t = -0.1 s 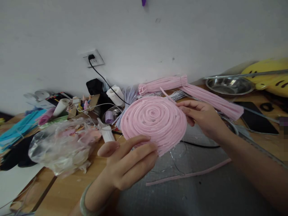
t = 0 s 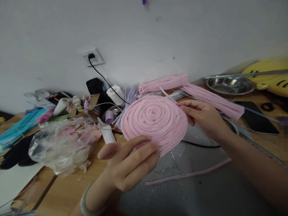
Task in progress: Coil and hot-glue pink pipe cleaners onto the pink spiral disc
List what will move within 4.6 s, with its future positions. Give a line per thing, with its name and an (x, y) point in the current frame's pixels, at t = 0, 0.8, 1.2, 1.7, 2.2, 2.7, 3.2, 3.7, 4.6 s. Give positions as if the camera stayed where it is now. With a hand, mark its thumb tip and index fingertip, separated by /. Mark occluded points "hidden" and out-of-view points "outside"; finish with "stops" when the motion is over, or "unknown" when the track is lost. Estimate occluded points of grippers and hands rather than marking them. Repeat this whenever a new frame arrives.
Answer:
pink pipe-cleaner spiral disc on wire frame: (154, 121) (154, 121) (154, 121) (154, 120) (155, 120) (154, 120) (153, 118) (151, 117) (149, 113)
left hand: (150, 153)/(154, 153) (151, 156)/(156, 167) unknown
right hand: (179, 107)/(175, 107) (179, 107)/(175, 107) (179, 107)/(176, 107) (180, 107)/(176, 106) (180, 106)/(174, 102) (181, 106)/(174, 104) (186, 101)/(181, 96) (187, 164)/(188, 163) (175, 164)/(174, 168)

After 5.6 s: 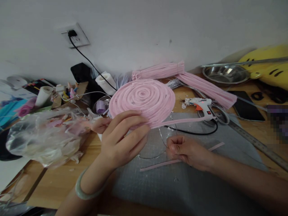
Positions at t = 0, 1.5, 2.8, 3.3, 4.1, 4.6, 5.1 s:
left hand: (143, 127)/(148, 130) (142, 130)/(149, 129) (137, 164)/(144, 169) unknown
right hand: (170, 148)/(178, 154) (179, 110)/(179, 126) (177, 89)/(173, 93) (177, 90)/(173, 94) (181, 92)/(180, 94) stops

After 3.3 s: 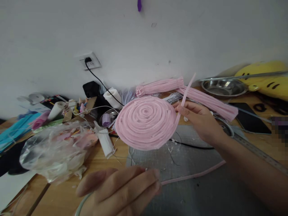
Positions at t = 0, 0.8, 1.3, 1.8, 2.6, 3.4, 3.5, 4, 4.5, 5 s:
pink pipe-cleaner spiral disc on wire frame: (147, 119) (146, 119) (146, 118) (146, 118) (144, 118) (145, 118) (145, 118) (145, 118) (147, 120) (148, 127)
right hand: (176, 107)/(173, 110) (180, 108)/(179, 110) (182, 109)/(181, 112) (181, 110)/(180, 112) (180, 111)/(178, 113) (180, 111)/(178, 114) (180, 111)/(178, 113) (180, 107)/(177, 113) (177, 110)/(174, 110) (177, 106)/(182, 118)

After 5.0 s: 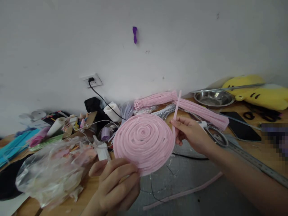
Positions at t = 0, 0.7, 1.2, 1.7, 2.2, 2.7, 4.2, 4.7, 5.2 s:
pink pipe-cleaner spiral disc on wire frame: (144, 140) (140, 135) (141, 135) (143, 137) (146, 140) (148, 141) (147, 136) (143, 135) (145, 134)
right hand: (169, 120)/(174, 130) (157, 114)/(153, 117) (154, 112)/(155, 117) (154, 111)/(151, 113) (153, 113)/(162, 125) (153, 114)/(154, 120) (156, 110)/(156, 114) (173, 114)/(174, 116) (175, 149)/(176, 154)

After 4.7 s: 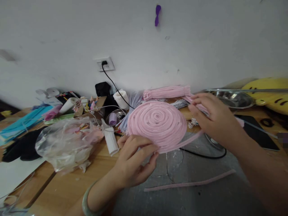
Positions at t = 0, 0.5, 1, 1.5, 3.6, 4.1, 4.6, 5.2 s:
left hand: (152, 150)/(156, 151) (153, 147)/(159, 145) stops
right hand: (191, 106)/(191, 109) (189, 142)/(188, 147) (188, 132)/(186, 134) (187, 132)/(182, 130) (187, 133)/(183, 132) (187, 133)/(183, 132) (187, 134)/(183, 132) (188, 131)/(183, 128)

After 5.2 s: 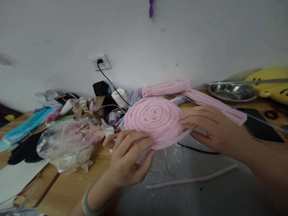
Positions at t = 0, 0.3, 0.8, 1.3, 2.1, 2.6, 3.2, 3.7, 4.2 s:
pink pipe-cleaner spiral disc on wire frame: (154, 120) (154, 118) (153, 122) (155, 124) (155, 119) (155, 121) (154, 126) (154, 110) (163, 95)
left hand: (149, 146)/(153, 143) (149, 145)/(155, 136) (161, 196)/(168, 193) (165, 181)/(169, 183) (128, 156)/(127, 151) (200, 187)/(205, 169) (193, 199)/(193, 184) (174, 202)/(184, 206) (149, 146)/(158, 152)
right hand: (188, 128)/(182, 125) (185, 124)/(178, 116) (180, 118)/(169, 110) (187, 122)/(177, 114) (178, 157)/(172, 156) (203, 175)/(189, 156) (209, 127)/(212, 132) (177, 153)/(178, 158) (193, 128)/(200, 141)

